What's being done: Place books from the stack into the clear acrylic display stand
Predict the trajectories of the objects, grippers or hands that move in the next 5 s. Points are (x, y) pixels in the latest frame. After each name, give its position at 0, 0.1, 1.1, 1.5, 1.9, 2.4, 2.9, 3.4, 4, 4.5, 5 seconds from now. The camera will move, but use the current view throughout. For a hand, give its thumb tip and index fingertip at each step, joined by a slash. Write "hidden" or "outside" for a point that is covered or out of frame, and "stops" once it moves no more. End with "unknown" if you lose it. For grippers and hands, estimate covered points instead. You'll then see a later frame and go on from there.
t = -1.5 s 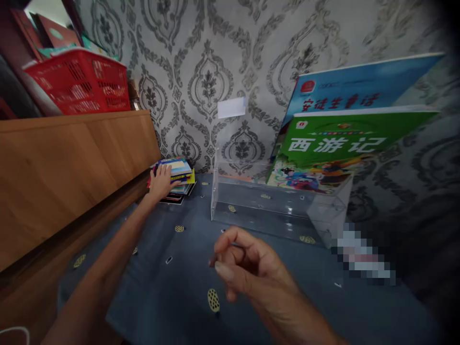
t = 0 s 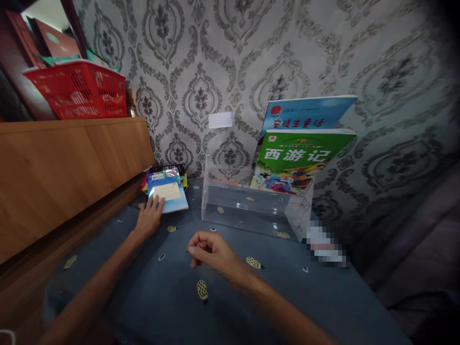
small blue picture book with carp cover: (167, 195) (169, 205) (178, 257) (197, 282) (221, 294) (223, 296) (223, 297) (219, 290) (207, 273) stops
left hand: (156, 211)/(165, 198) (158, 225)/(168, 211) (174, 233)/(175, 222) (193, 249)/(194, 235) (215, 254)/(218, 239) (206, 252)/(215, 239) (210, 250)/(215, 240) (214, 249)/(220, 242) (253, 282)/(243, 262) (248, 274)/(245, 261) (248, 269)/(245, 262)
right hand: (185, 248)/(189, 252) (189, 247)/(191, 252) (208, 260)/(203, 252) (215, 264)/(210, 256) (223, 262)/(221, 251) (210, 265)/(206, 249) (215, 266)/(222, 241) (235, 257)/(234, 244) (258, 247)/(248, 249) (263, 243)/(252, 243) (269, 242)/(256, 240)

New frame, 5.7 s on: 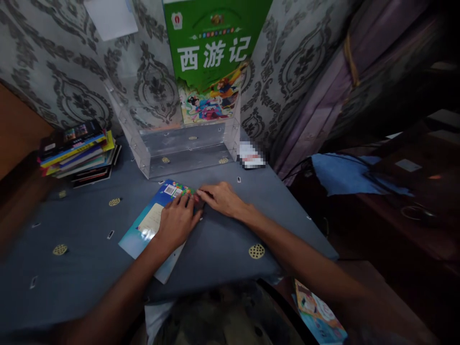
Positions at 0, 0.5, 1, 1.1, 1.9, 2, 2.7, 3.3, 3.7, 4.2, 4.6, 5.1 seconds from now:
small blue picture book with carp cover: (161, 225) (164, 221) (169, 209) (169, 207) (165, 207) stops
left hand: (198, 208)/(195, 196) (165, 209)/(163, 197) (167, 200)/(161, 191) (167, 199)/(160, 190) (184, 229)/(194, 216) (186, 239)/(195, 223) (186, 240)/(188, 231) (183, 239)/(189, 228) (179, 235)/(189, 228) (183, 238)/(189, 230) (180, 243)/(191, 232) (144, 258)/(154, 244)
right hand: (197, 192)/(200, 199) (190, 196)/(185, 192) (182, 186)/(177, 178) (182, 185)/(178, 178) (182, 184)/(179, 177) (182, 185)/(180, 176) (187, 223)/(181, 195) (190, 225)/(183, 217) (190, 222)/(188, 227) (191, 232)/(193, 239) (199, 244)/(191, 241) (200, 244)/(189, 241)

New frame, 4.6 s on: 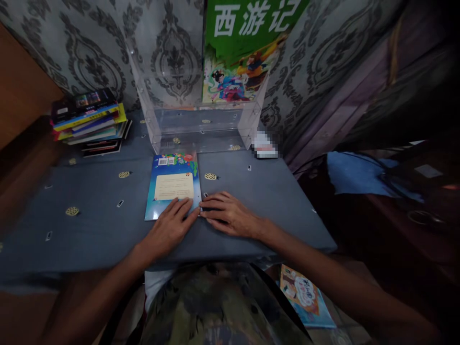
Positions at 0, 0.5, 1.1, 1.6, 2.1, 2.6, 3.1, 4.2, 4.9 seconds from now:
small blue picture book with carp cover: (174, 184) (175, 185) (175, 184) (174, 185) (176, 186) (175, 186) (175, 186) (168, 225) (183, 180)
left hand: (188, 218)/(199, 209) (154, 226)/(163, 215) (152, 216)/(156, 203) (158, 172)/(159, 164) (159, 167)/(160, 159) (159, 167)/(160, 159) (159, 168)/(161, 160) (141, 197)/(162, 200) (157, 157)/(165, 161)
right hand: (207, 220)/(199, 217) (208, 220)/(197, 217) (207, 220)/(197, 217) (207, 220)/(197, 217) (193, 189)/(187, 177) (189, 169)/(187, 157) (195, 202)/(188, 185) (213, 235)/(204, 226) (206, 144)/(215, 162)

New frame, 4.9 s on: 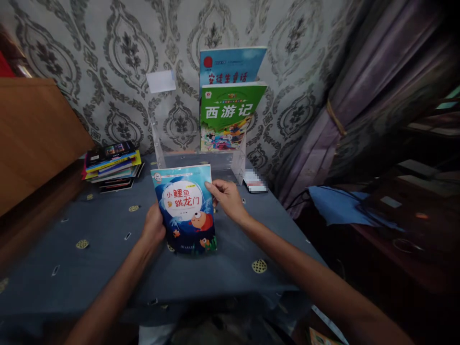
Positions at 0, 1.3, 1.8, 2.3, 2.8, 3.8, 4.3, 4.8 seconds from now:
small blue picture book with carp cover: (186, 212) (194, 224) (194, 225) (194, 226) (194, 226) (192, 225) (192, 221) (193, 220)
left hand: (166, 192)/(172, 196) (175, 207)/(176, 198) (175, 207)/(177, 198) (175, 207)/(177, 198) (175, 208)/(177, 199) (175, 207)/(176, 199) (211, 252)/(210, 230) (213, 252)/(214, 239)
right hand: (204, 183)/(212, 196) (179, 214)/(174, 204) (198, 204)/(197, 194) (199, 202)/(197, 194) (199, 207)/(198, 197) (202, 245)/(198, 223) (218, 253)/(209, 238) (224, 253)/(216, 243)

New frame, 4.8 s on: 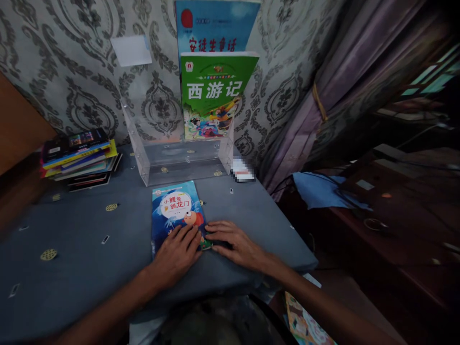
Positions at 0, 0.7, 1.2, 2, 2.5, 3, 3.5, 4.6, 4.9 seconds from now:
small blue picture book with carp cover: (179, 217) (180, 215) (180, 215) (180, 215) (179, 215) (180, 216) (173, 226) (173, 219) (172, 218)
left hand: (201, 249)/(202, 234) (198, 250)/(200, 240) (196, 249)/(202, 240) (197, 249)/(201, 240) (201, 249)/(201, 240) (200, 250)/(201, 242) (194, 226)/(190, 230) (205, 212)/(201, 212) (206, 210)/(202, 211)
right hand: (212, 248)/(203, 239) (216, 242)/(204, 237) (213, 244)/(204, 237) (218, 242)/(206, 239) (220, 246)/(207, 249) (220, 258)/(204, 251) (176, 297)/(178, 294) (211, 216)/(203, 219) (223, 187)/(214, 186)

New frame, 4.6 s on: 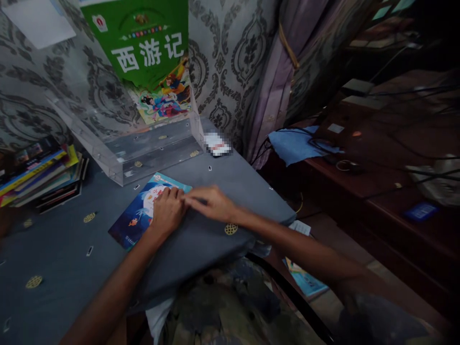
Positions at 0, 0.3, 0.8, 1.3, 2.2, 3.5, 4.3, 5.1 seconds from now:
left hand: (185, 197)/(182, 198) (185, 194)/(182, 196) (183, 194)/(182, 196) (186, 196)/(182, 197) (181, 197)/(182, 194) (148, 208)/(142, 200) (139, 207)/(136, 199) (131, 204)/(130, 199)
right hand: (185, 200)/(180, 205) (195, 168)/(188, 169) (194, 171)/(184, 171) (192, 175)/(182, 175) (187, 201)/(187, 196) (149, 197)/(159, 178) (155, 226)/(159, 203) (156, 224)/(160, 201)

